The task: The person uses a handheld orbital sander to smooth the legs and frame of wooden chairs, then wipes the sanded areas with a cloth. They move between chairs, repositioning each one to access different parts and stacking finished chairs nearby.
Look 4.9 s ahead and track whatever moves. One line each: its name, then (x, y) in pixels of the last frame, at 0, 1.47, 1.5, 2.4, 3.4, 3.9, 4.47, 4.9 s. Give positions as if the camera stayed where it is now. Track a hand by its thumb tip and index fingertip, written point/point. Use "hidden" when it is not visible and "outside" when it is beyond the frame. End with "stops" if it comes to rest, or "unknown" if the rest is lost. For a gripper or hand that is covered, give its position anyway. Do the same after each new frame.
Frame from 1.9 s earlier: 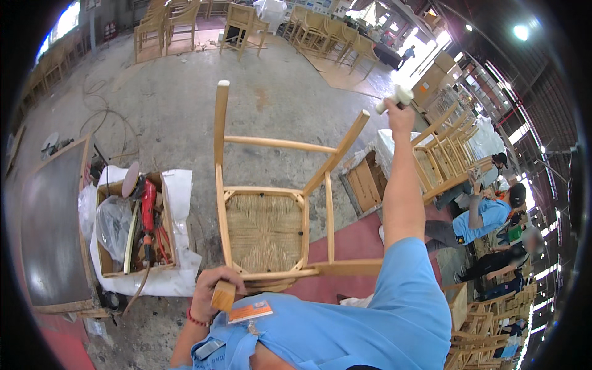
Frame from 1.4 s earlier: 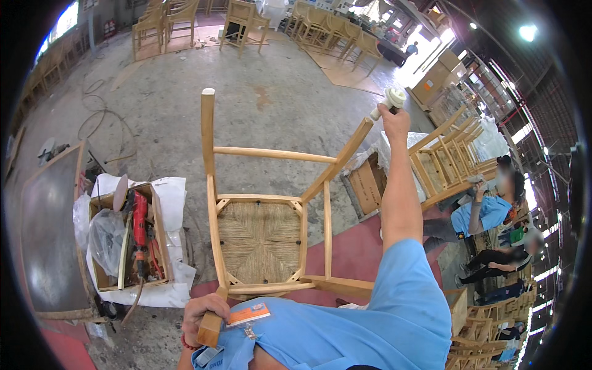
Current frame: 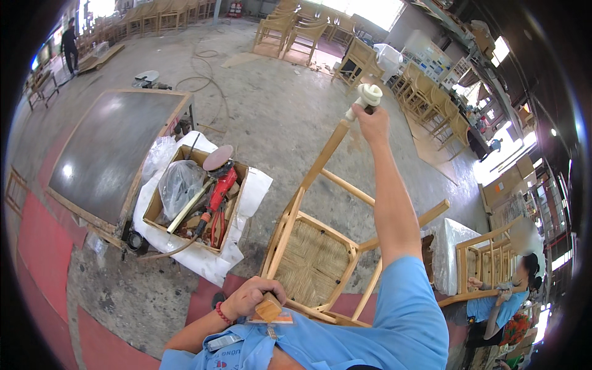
white handheld sander: (365, 100) (437, 346) (440, 341) (150, 281) (139, 241) (130, 245) (130, 245) hidden
left hand: (261, 296)/(280, 303) (246, 260)/(270, 278) (246, 258)/(270, 275) (158, 290)/(155, 286) (140, 247)/(132, 244) (189, 212)/(186, 210) (221, 216)/(223, 209) (273, 293)/(279, 273)
right hand: (353, 108)/(359, 108) (429, 344)/(442, 338) (429, 343)/(443, 337) (266, 328)/(261, 317) (286, 346)/(285, 343) (283, 356)/(282, 352) outside (375, 332)/(391, 325)

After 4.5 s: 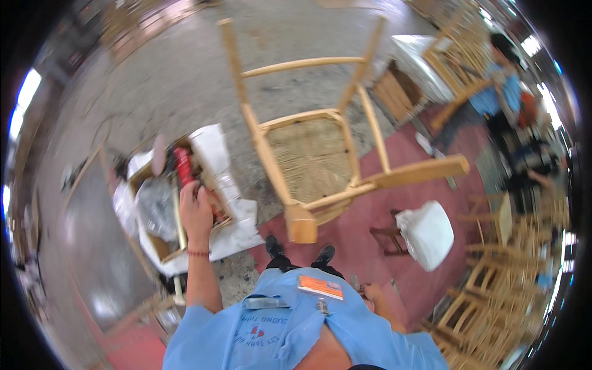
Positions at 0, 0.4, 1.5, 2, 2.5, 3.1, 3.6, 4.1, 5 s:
wooden chair with woven seat: (310, 159) (315, 156) (326, 161) (353, 185) (419, 258) (464, 262) (464, 250) (459, 247) (445, 254)
left hand: (203, 194)/(199, 186) (300, 209)/(288, 188) (252, 81)/(237, 63) (326, 39)/(319, 44) (480, 68)/(468, 66) (508, 211)/(506, 206) (464, 322)/(474, 310) (472, 196)/(471, 178) (392, 242)/(391, 233)
right hand: (362, 287)/(360, 287) (414, 171)/(423, 156) (363, 230)/(373, 222) (464, 222)/(467, 221) (543, 292)/(540, 290) (537, 268)/(535, 266) (481, 301)/(480, 292) (469, 302)/(471, 304) (308, 345)/(304, 344)

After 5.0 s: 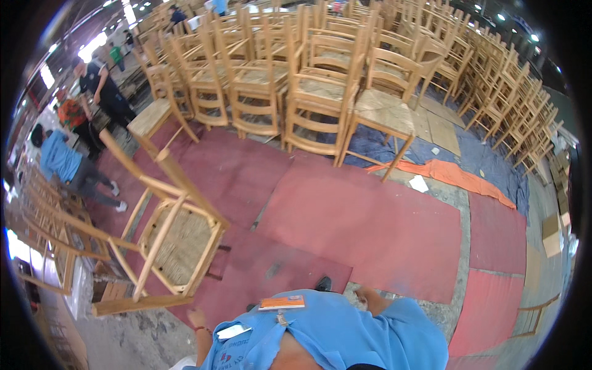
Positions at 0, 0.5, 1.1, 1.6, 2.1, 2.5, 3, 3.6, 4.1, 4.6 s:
left hand: (199, 305)/(194, 306) (334, 209)/(329, 207) (473, 183)/(471, 184) (484, 151)/(482, 152) (481, 125)/(479, 126) (496, 131)/(494, 133) (493, 113)/(491, 114) (509, 79)/(508, 78) (516, 68)/(516, 66) (516, 68)/(515, 65)
right hand: (352, 292)/(355, 293) (405, 241)/(403, 242) (457, 185)/(454, 185) (486, 157)/(484, 157) (487, 193)/(485, 195) (488, 201)/(487, 204) (506, 142)/(505, 143) (507, 133)/(505, 134) (505, 107)/(502, 106) (506, 105)/(503, 104)

